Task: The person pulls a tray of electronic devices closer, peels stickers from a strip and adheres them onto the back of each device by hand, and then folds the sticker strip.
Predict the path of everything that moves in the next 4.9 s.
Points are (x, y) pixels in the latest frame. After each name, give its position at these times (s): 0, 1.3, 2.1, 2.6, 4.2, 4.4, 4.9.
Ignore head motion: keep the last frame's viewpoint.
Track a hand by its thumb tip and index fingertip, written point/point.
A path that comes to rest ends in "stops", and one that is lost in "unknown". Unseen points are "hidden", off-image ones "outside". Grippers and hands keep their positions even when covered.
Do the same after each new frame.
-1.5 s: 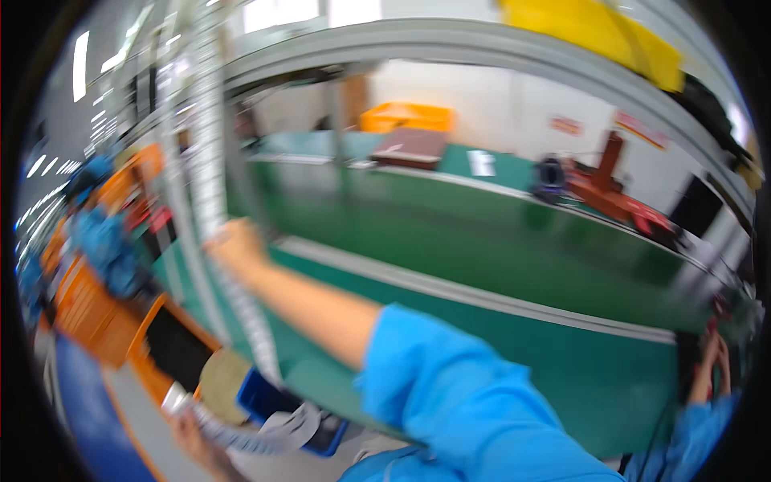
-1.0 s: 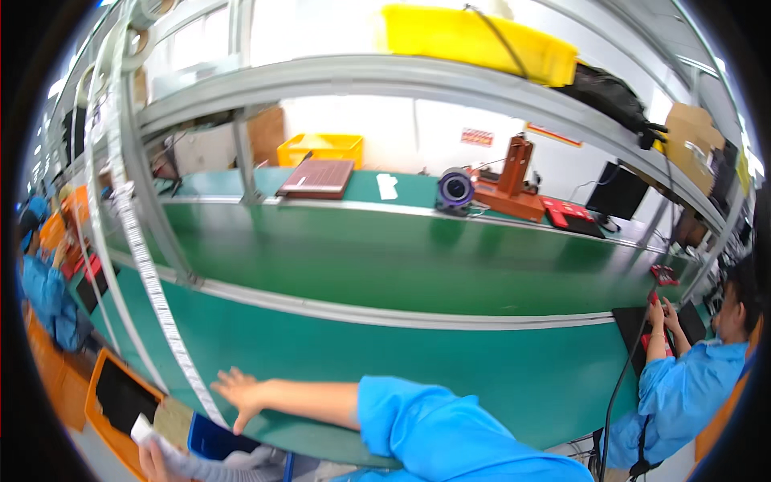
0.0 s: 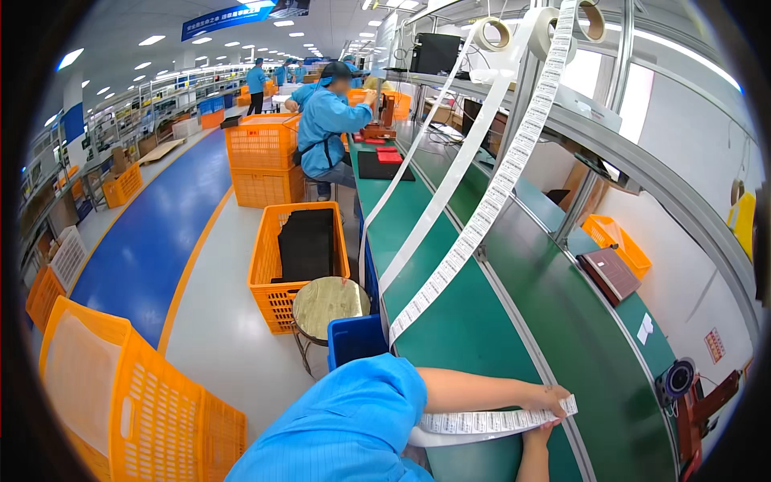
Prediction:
left hand: (564, 417)/(568, 412) (554, 386)/(556, 385) (553, 387)/(556, 381) (552, 396)/(556, 389) (549, 399)/(554, 389) unknown
right hand: (542, 406)/(539, 393) (556, 400)/(572, 385) (553, 400)/(568, 383) (552, 402)/(566, 385) (549, 403)/(559, 387) stops

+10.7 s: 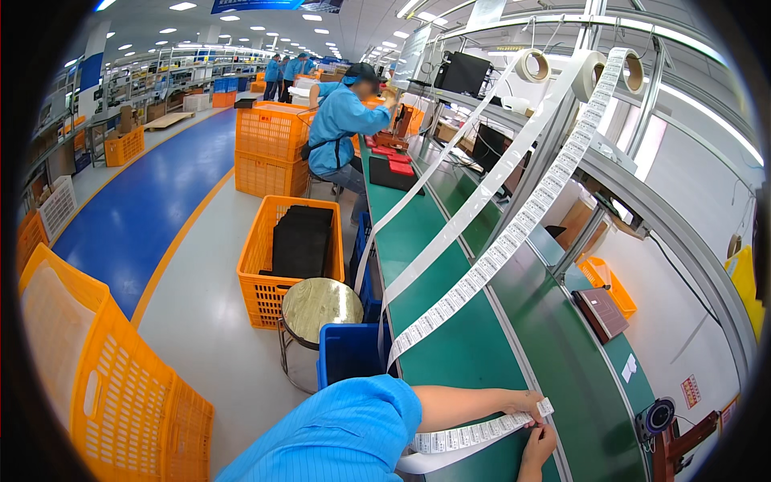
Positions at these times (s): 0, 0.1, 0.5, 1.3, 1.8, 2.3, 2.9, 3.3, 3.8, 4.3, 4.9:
right hand: (540, 427)/(538, 430) (539, 427)/(538, 430) (540, 427)/(538, 430) (544, 426)/(548, 425) (544, 427)/(548, 425) (542, 428)/(549, 422) (541, 426)/(547, 423) (527, 470)/(527, 467) outside outside outside

